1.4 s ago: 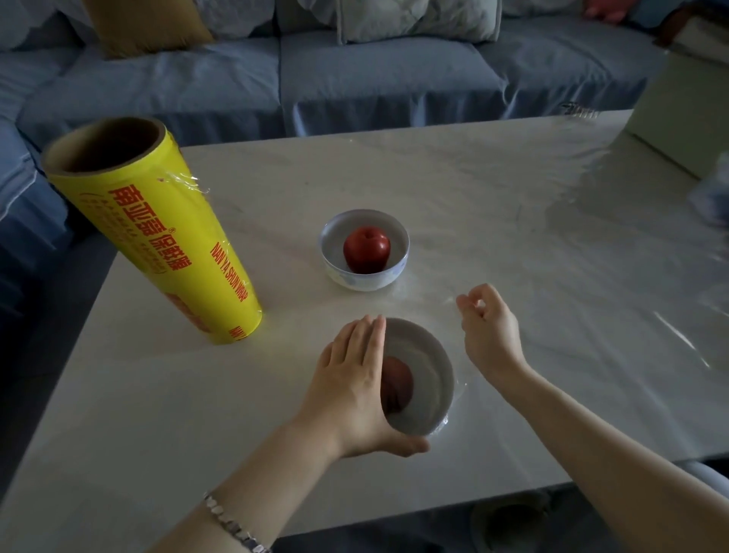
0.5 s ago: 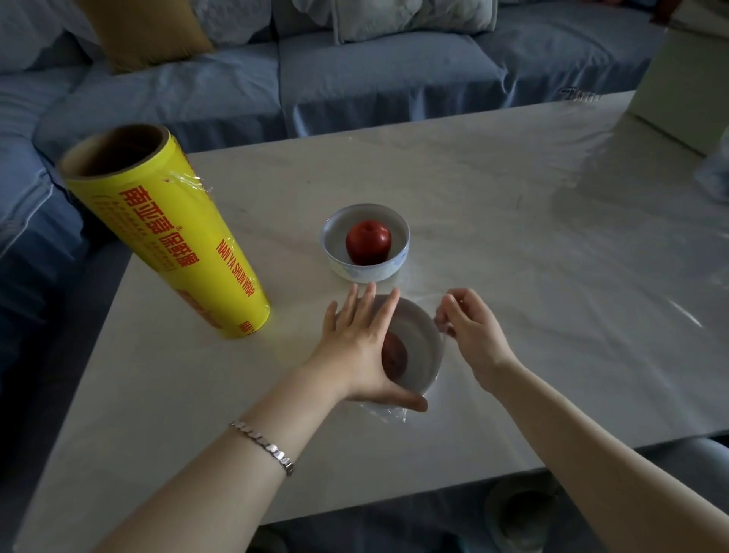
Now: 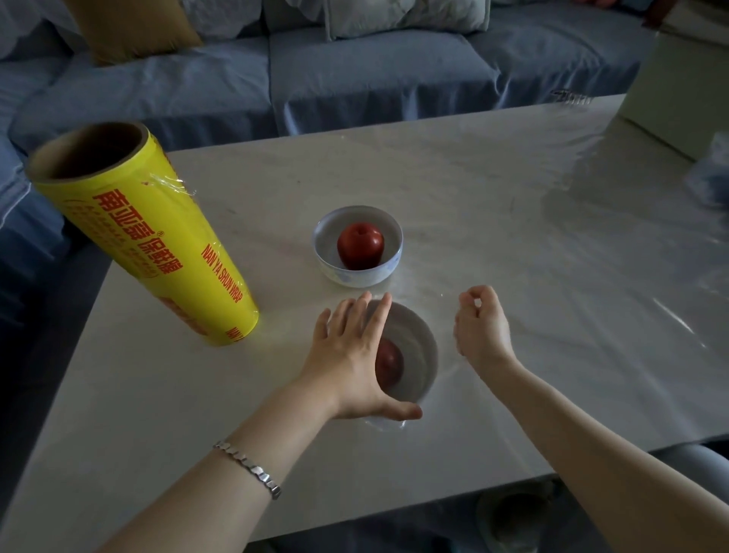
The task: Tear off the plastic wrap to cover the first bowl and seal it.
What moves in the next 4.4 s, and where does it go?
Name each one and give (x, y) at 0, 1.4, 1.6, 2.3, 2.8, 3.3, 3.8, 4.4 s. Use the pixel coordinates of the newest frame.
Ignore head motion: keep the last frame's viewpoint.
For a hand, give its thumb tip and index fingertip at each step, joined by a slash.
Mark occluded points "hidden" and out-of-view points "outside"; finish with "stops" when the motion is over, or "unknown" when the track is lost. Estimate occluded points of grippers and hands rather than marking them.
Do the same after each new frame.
white bowl holding a peach: (384, 353) (369, 355) (368, 355) (366, 354) (366, 354) (370, 352) (363, 353) (364, 355)
sheet of clear plastic wrap: (404, 353) (383, 356) (382, 357) (374, 358) (375, 359) (386, 358) (375, 355) (385, 347)
red-yellow peach: (380, 361) (372, 368) (371, 368) (370, 359) stops
left hand: (417, 408)/(386, 285) (395, 408)/(368, 286) (395, 406)/(366, 285) (391, 424)/(351, 288) (388, 416)/(381, 289) (400, 409)/(377, 286) (415, 399)/(346, 298) (408, 401)/(379, 291)
right hand: (461, 293)/(458, 301) (433, 288)/(431, 304) (435, 303)/(432, 317) (400, 309)/(396, 328) (417, 289)/(413, 301) (424, 298)/(426, 307) (411, 331)/(404, 368) (445, 290)/(439, 306)

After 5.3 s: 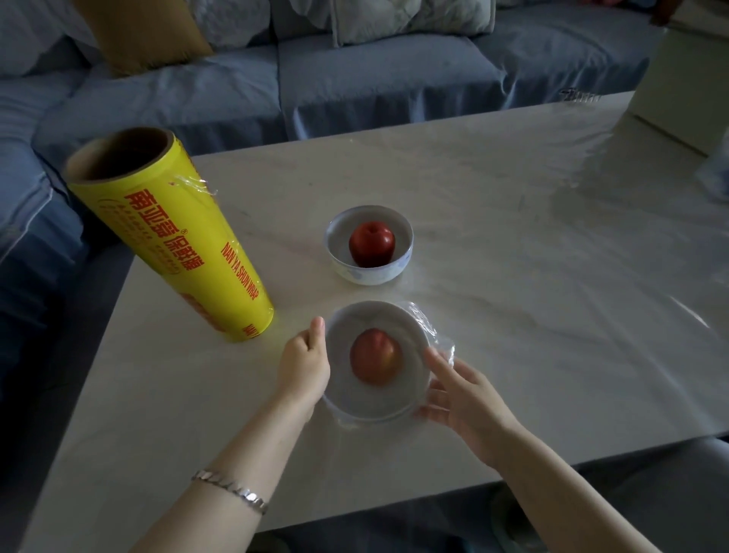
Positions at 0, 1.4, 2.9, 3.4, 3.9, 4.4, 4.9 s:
white bowl holding a peach: (375, 360) (372, 456) (392, 440) (398, 432) (407, 437) (398, 442) (389, 450)
sheet of clear plastic wrap: (385, 358) (406, 421) (394, 437) (402, 432) (411, 436) (405, 436) (399, 443)
red-yellow peach: (376, 357) (370, 453) (390, 463) (405, 451) (429, 447) (416, 445) (410, 455)
left hand: (316, 314)/(332, 347) (375, 416)/(362, 378) (387, 416)/(391, 366) (358, 360)/(361, 339) (424, 392)/(410, 354) (394, 403)/(377, 362) (362, 391)/(365, 365)
right hand: (420, 348)/(406, 352) (415, 294)/(426, 314) (401, 442)/(369, 373) (419, 425)/(390, 384) (412, 403)/(393, 383) (436, 336)/(441, 365) (441, 357)/(428, 380)

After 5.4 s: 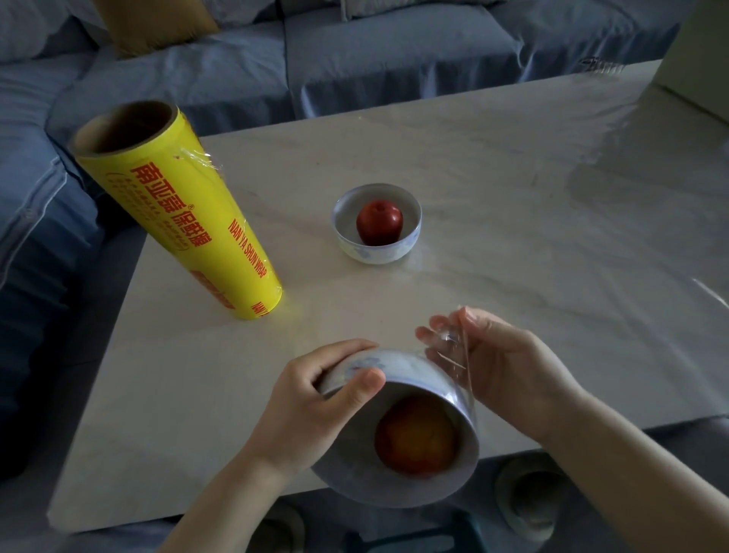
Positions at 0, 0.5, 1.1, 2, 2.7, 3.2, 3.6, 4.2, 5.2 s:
white bowl holding a peach: (395, 428) (409, 428) (400, 425) (396, 418) (400, 428) (403, 407) (407, 420) (397, 418) (413, 440)
sheet of clear plastic wrap: (412, 413) (412, 428) (405, 424) (399, 419) (407, 427) (405, 408) (408, 422) (405, 414) (417, 435)
red-yellow peach: (417, 434) (435, 445) (424, 437) (419, 432) (420, 445) (428, 408) (437, 405) (422, 391) (438, 413)
left hand: (381, 373)/(381, 347) (365, 369)/(385, 343) (360, 381)/(372, 348) (374, 375)/(372, 342) (383, 392)/(382, 350) (356, 337)/(358, 373) (392, 326)/(413, 326) (372, 327)/(393, 346) (391, 359)/(403, 349)
right hand: (454, 313)/(446, 329) (398, 344)/(398, 367) (422, 391)/(407, 362) (416, 319)/(390, 356) (402, 354)/(405, 357) (441, 386)/(388, 349) (425, 362)/(394, 358) (417, 327)/(417, 344) (393, 317)/(403, 340)

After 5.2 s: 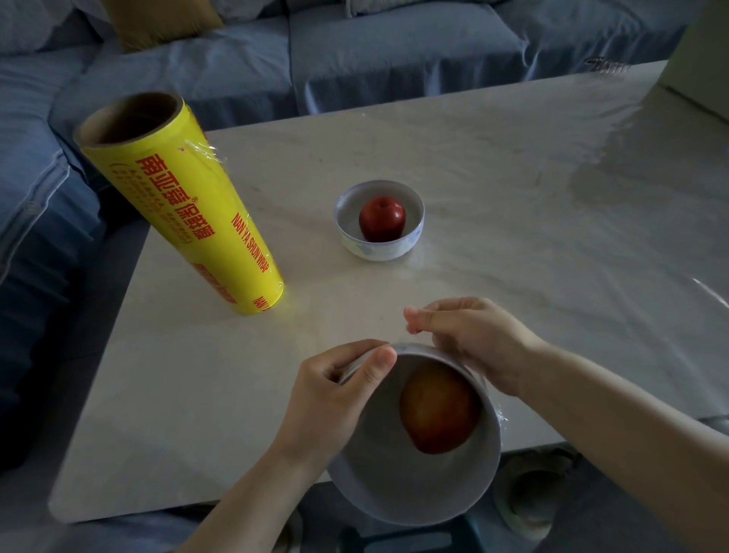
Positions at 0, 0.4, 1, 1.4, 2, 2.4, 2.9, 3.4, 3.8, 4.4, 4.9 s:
white bowl holding a peach: (413, 433) (414, 431) (400, 430) (405, 438) (402, 423) (410, 427) (416, 436) (420, 419) (410, 418) (405, 431) (409, 397)
sheet of clear plastic wrap: (418, 429) (417, 428) (402, 429) (407, 439) (408, 422) (416, 424) (421, 427) (423, 422) (412, 420) (406, 431) (410, 398)
red-yellow peach: (440, 407) (439, 410) (424, 408) (431, 416) (410, 376) (407, 382) (418, 408) (409, 444) (399, 442) (390, 455) (412, 423)
left hand: (393, 353)/(405, 343) (413, 350)/(399, 339) (367, 364)/(378, 340) (376, 358)/(383, 353) (348, 332)/(390, 360) (369, 334)/(395, 358) (407, 360)/(404, 344) (397, 345)/(398, 319) (375, 353)/(387, 332) (381, 361)/(382, 330) (336, 322)/(367, 318)
right hand: (395, 312)/(405, 335) (384, 324)/(400, 344) (417, 359)/(386, 348) (397, 356)/(370, 357) (450, 352)/(416, 348) (440, 329)/(429, 344) (409, 300)/(421, 321) (424, 362)/(415, 374) (440, 380)/(406, 350) (404, 385)/(370, 352) (459, 368)/(412, 350)

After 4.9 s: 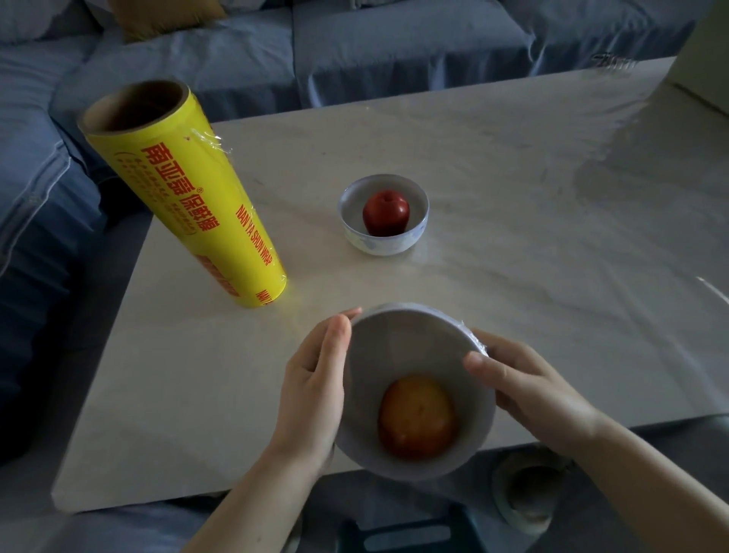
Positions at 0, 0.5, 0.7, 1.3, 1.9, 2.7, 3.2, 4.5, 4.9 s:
white bowl holding a peach: (415, 391) (417, 417) (421, 419) (419, 434) (422, 438) (441, 437) (420, 423) (419, 409) (412, 412)
sheet of clear plastic wrap: (416, 392) (418, 417) (422, 417) (422, 433) (432, 433) (440, 437) (424, 424) (420, 412) (413, 413)
red-yellow peach: (417, 417) (441, 436) (445, 433) (439, 447) (440, 452) (462, 457) (441, 438) (455, 396) (437, 391)
left hand: (342, 316)/(372, 312) (407, 322)/(407, 342) (392, 333)/(411, 345) (392, 366)/(396, 339) (411, 372)/(405, 349) (413, 368)/(418, 345) (395, 361)/(391, 335) (379, 323)/(414, 344) (372, 340)/(400, 343)
right hand: (467, 362)/(417, 345) (446, 355)/(415, 349) (451, 335)/(424, 334) (443, 362)/(449, 379) (434, 337)/(449, 375) (402, 336)/(428, 360) (448, 354)/(438, 340) (454, 357)/(426, 342) (426, 343)/(408, 326)

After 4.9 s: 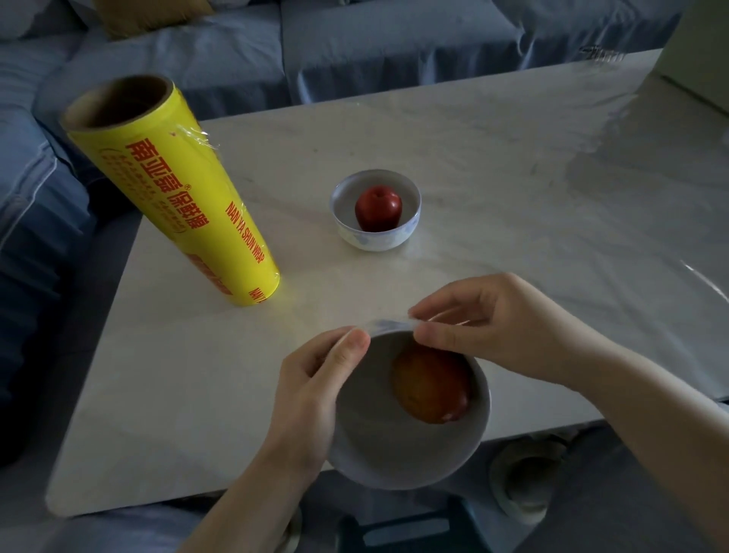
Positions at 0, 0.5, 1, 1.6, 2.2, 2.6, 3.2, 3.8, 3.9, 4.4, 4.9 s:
white bowl holding a peach: (407, 404) (396, 412) (405, 423) (414, 426) (421, 416) (415, 420) (414, 402) (423, 420) (423, 429) (406, 440) (402, 464)
sheet of clear plastic wrap: (408, 405) (401, 410) (413, 416) (421, 413) (422, 418) (418, 421) (415, 404) (424, 421) (424, 429) (409, 439) (408, 458)
red-yellow peach: (432, 382) (421, 393) (432, 409) (445, 417) (453, 414) (447, 414) (441, 378) (437, 385) (434, 390) (420, 401) (425, 433)
left hand: (366, 333)/(395, 336) (375, 354)/(385, 346) (381, 363)/(395, 346) (396, 361)/(418, 347) (396, 350)/(402, 331) (383, 363)/(385, 322) (357, 331)/(379, 314) (396, 334)/(417, 347) (393, 340)/(410, 363) (395, 339)/(407, 379) (391, 374)/(416, 369)
right hand: (419, 335)/(402, 319) (406, 337)/(418, 357) (393, 313)/(426, 352) (395, 283)/(418, 313) (423, 347)/(436, 355) (399, 387)/(379, 332) (458, 379)/(412, 348) (413, 367)/(410, 335) (427, 351)/(410, 342) (421, 353)/(422, 365) (431, 372)/(454, 394)

